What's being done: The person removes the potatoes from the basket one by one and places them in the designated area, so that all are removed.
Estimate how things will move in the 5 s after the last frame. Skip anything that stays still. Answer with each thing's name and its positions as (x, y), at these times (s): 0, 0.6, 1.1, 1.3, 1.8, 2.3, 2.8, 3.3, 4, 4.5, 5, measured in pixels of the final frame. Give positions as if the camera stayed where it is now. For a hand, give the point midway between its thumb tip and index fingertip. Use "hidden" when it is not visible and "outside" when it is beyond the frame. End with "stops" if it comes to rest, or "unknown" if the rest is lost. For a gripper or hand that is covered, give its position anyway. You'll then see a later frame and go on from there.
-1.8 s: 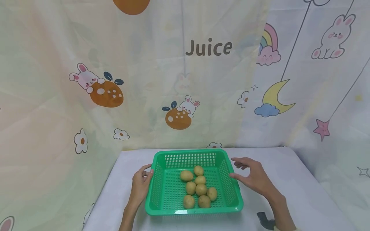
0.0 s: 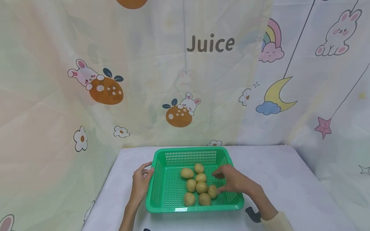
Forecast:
small yellow potato: (213, 191) (213, 191) (213, 191) (212, 191) (212, 191) (212, 190) (212, 183) (218, 173) (230, 166) (237, 163) (243, 161)
right hand: (216, 186) (214, 190) (215, 194) (214, 195) (214, 197) (214, 193) (211, 186) (216, 176) (230, 167) (237, 164) (244, 162)

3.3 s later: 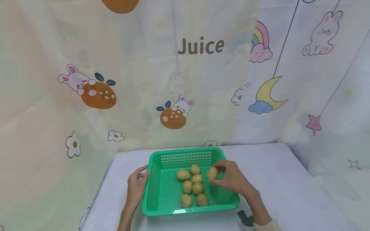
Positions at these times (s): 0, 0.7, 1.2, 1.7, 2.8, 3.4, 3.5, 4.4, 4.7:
small yellow potato: (213, 173) (225, 166) (231, 163) (237, 160) (240, 161) (239, 161) stops
right hand: (211, 176) (225, 167) (231, 164) (238, 161) (241, 162) (240, 162) stops

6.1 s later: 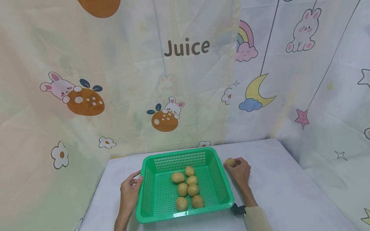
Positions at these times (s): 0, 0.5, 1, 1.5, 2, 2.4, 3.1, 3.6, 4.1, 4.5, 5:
right hand: (231, 163) (231, 163) (231, 163) (231, 163) (231, 163) (232, 164) (237, 161) (240, 153) (239, 147) (233, 149) (224, 156)

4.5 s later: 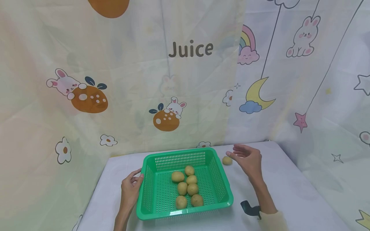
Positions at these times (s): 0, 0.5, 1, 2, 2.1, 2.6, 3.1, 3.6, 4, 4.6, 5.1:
right hand: (233, 149) (224, 156) (219, 161) (208, 174) (207, 175) (203, 180) (202, 186) (201, 193) (198, 197) (199, 202) (200, 202)

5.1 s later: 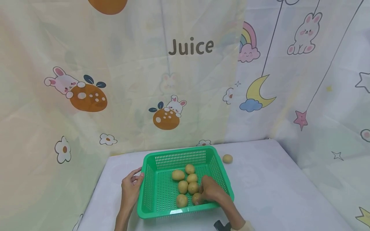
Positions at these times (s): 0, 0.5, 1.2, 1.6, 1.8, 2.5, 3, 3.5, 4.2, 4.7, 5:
round brownish potato: (198, 199) (200, 197) (199, 192) (199, 192) (199, 191) (200, 190) (201, 190) (203, 187) (205, 187) stops
right hand: (201, 201) (202, 199) (201, 195) (202, 195) (202, 194) (202, 193) (203, 192) (204, 190) (206, 189) stops

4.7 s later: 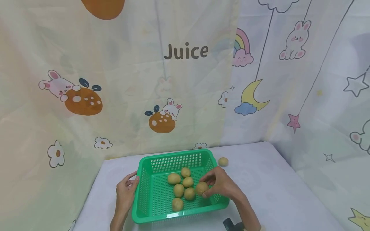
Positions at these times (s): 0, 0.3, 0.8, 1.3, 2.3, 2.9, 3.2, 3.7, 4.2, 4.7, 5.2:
round brownish potato: (202, 189) (202, 188) (204, 187) (205, 186) (206, 184) (210, 182) (212, 181) (214, 180) (217, 178) (219, 178) (221, 177)
right hand: (203, 190) (203, 190) (205, 189) (205, 188) (207, 185) (211, 184) (212, 183) (215, 181) (219, 180) (220, 180) (223, 179)

